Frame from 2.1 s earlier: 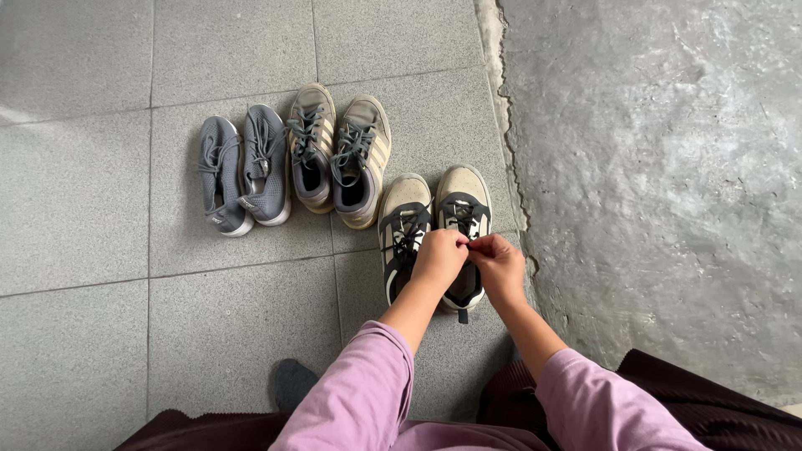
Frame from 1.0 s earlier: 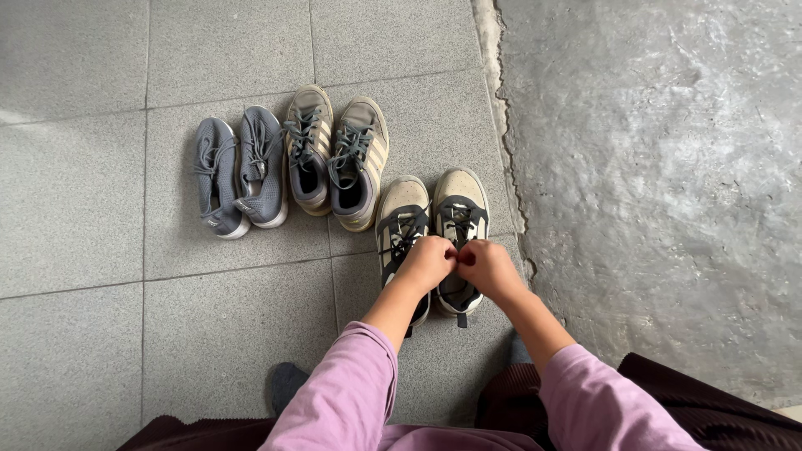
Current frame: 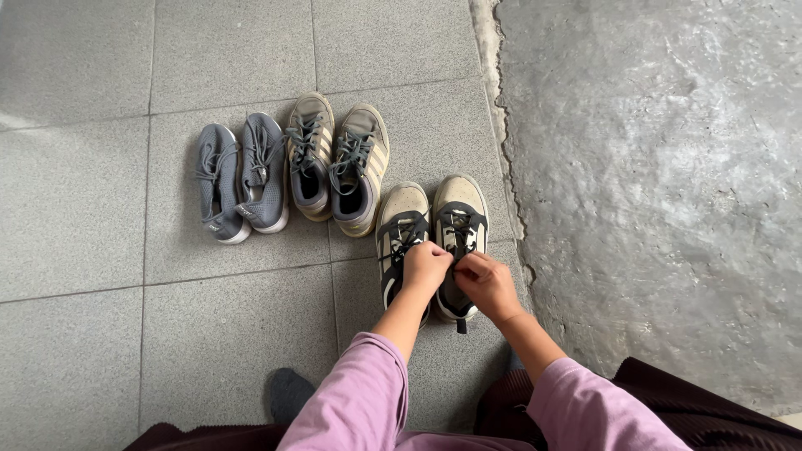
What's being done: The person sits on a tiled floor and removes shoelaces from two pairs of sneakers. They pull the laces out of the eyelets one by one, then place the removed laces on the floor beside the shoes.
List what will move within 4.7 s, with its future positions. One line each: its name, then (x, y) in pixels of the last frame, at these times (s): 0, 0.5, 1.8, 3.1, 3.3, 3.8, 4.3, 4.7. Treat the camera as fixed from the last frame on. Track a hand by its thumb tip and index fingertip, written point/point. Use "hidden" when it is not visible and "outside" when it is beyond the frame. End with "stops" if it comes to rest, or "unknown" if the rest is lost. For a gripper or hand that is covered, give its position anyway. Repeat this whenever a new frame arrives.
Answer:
left hand: (448, 256)/(445, 257) (441, 248)/(434, 246) (401, 219)/(396, 213) (469, 272)/(462, 272) (466, 261)/(464, 265) (456, 263)/(449, 255) (429, 239)/(433, 246) (430, 241)/(430, 261)
right hand: (459, 273)/(460, 267) (474, 262)/(475, 259) (510, 242)/(521, 234) (478, 276)/(503, 255) (480, 277)/(503, 255) (481, 279)/(481, 251) stops

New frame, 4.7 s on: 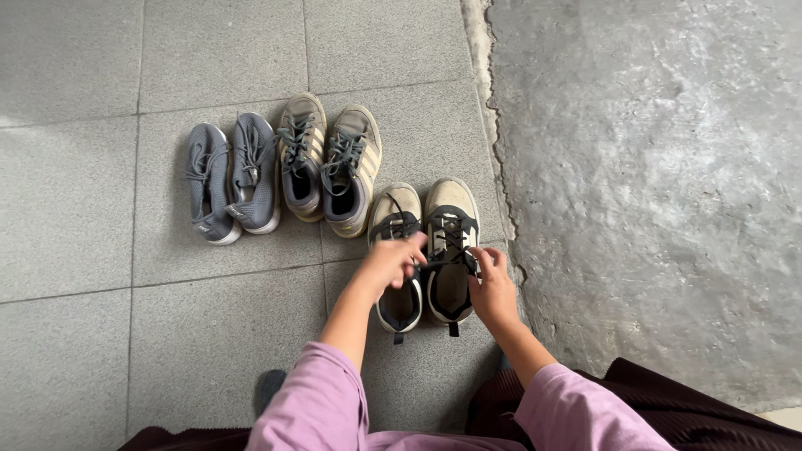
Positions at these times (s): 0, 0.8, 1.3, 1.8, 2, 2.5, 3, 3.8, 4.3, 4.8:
black shoelace: (450, 253) (448, 251) (450, 247) (453, 241) (458, 247) (459, 246) (461, 246) (463, 242) (462, 235) (453, 239)
left hand: (422, 241)/(421, 262) (409, 244)/(420, 254) (401, 224)/(386, 220) (435, 271)/(433, 263) (437, 270)/(427, 265) (437, 269)/(427, 268) (444, 267)/(431, 263) (442, 264)/(432, 255) (453, 258)/(458, 251) (444, 247)/(439, 243)
right hand: (472, 279)/(473, 250) (466, 276)/(479, 253) (475, 275)/(477, 250) (455, 270)/(457, 269) (482, 259)/(477, 258) (442, 267)/(444, 262) (476, 262)/(486, 247) (496, 243)/(503, 232) (467, 268)/(479, 234) (479, 263)/(490, 245)

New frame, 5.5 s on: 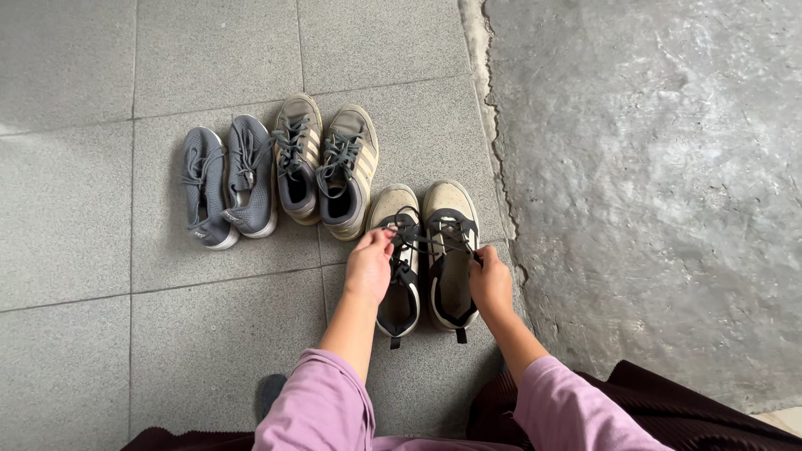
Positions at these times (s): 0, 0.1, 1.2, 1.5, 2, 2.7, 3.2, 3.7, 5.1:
black shoelace: (441, 239) (442, 242) (451, 239) (443, 248) (446, 247) (445, 238) (453, 232) (453, 245) (460, 250)
left hand: (389, 234)/(395, 236) (379, 228)/(384, 234) (451, 261)/(449, 257) (435, 279)/(436, 281) (432, 245)/(436, 251) (416, 223)/(420, 234) (446, 262)/(447, 247) (448, 267)/(433, 246) (439, 273)/(412, 229)
right hand: (473, 261)/(479, 255) (472, 260)/(479, 254) (474, 258)/(480, 257) (471, 258)/(478, 257) (472, 261)/(483, 250) (477, 260)/(482, 252) (461, 266)/(452, 247) (465, 266)/(465, 257) (495, 248)/(494, 234)

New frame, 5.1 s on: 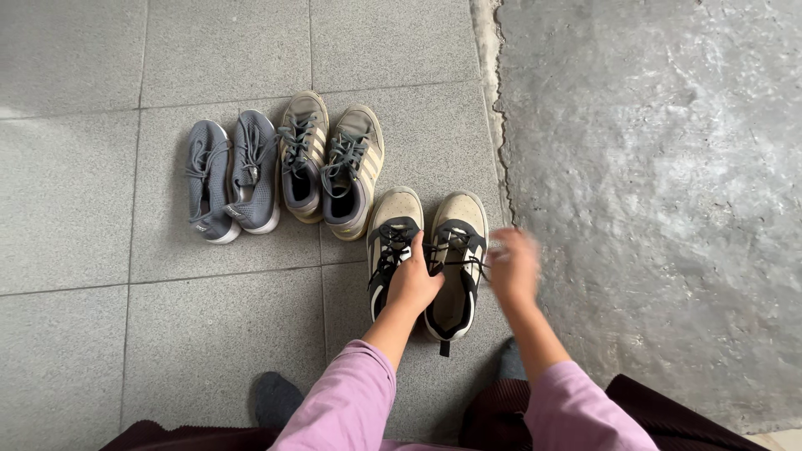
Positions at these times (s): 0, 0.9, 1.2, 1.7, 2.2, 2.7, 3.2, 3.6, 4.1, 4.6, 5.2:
black shoelace: (461, 256) (457, 252) (463, 246) (475, 261) (471, 241) (459, 245) (454, 239) (453, 244) (441, 246) (452, 242) (442, 246)
left hand: (439, 278)/(414, 232) (440, 274)/(425, 241) (439, 273)/(421, 233) (446, 272)/(437, 241) (454, 264)/(458, 259) (444, 238)/(439, 248) (465, 258)/(465, 254) (444, 258)/(446, 262) (408, 237)/(395, 227) (454, 260)/(453, 263) (368, 239)/(368, 237)
right hand: (496, 254)/(497, 241) (471, 261)/(478, 241) (448, 261)/(452, 257) (516, 252)/(535, 237) (464, 269)/(479, 252) (480, 270)/(489, 264) (469, 268)/(478, 265) stops

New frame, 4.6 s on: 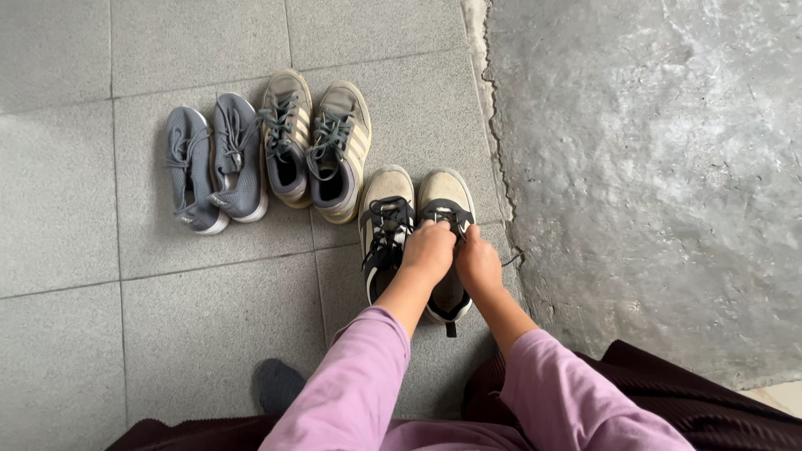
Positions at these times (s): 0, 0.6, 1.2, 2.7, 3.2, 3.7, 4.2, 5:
black shoelace: (446, 219) (436, 224) (442, 216) (441, 221) (448, 216) (446, 219) (445, 218) (465, 225)
left hand: (449, 238)/(448, 240) (360, 221)/(359, 219) (449, 235)/(447, 241) (429, 250)/(426, 239) (433, 247)/(425, 239) (428, 244)/(419, 242) stops
right hand: (461, 241)/(470, 240) (463, 240)/(472, 240) (461, 241)/(472, 240) (442, 237)/(445, 237) (465, 234)/(467, 214) (472, 225)/(469, 226) (446, 239)/(445, 223) (501, 226)/(512, 222)

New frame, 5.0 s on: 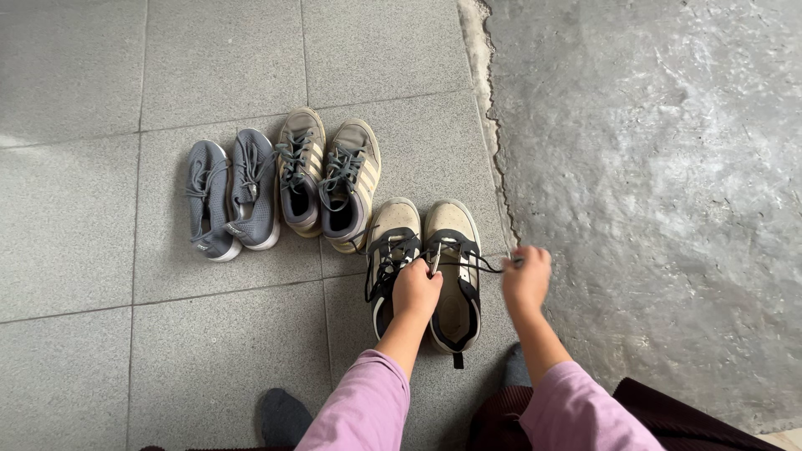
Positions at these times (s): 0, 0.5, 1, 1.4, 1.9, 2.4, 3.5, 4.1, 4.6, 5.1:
black shoelace: (471, 257) (468, 255) (473, 253) (467, 255) (491, 267) (473, 254) (500, 265) (498, 262) (509, 265) (500, 254)
left hand: (439, 273)/(426, 277) (441, 273)/(429, 267) (433, 272)/(429, 263) (437, 272)/(433, 270) (440, 270)/(435, 275) (441, 269)/(434, 276) (434, 269)/(432, 273) (435, 260)/(434, 245) (437, 263)/(433, 250) (438, 263)/(429, 257)
right hand: (507, 258)/(517, 254) (448, 267)/(449, 266) (442, 267)/(446, 264) (480, 258)/(475, 256) (449, 262)/(447, 246) (494, 247)/(494, 248) (451, 261)/(450, 259) (446, 259)/(445, 234) (468, 254)/(464, 251) (455, 259)/(454, 242)

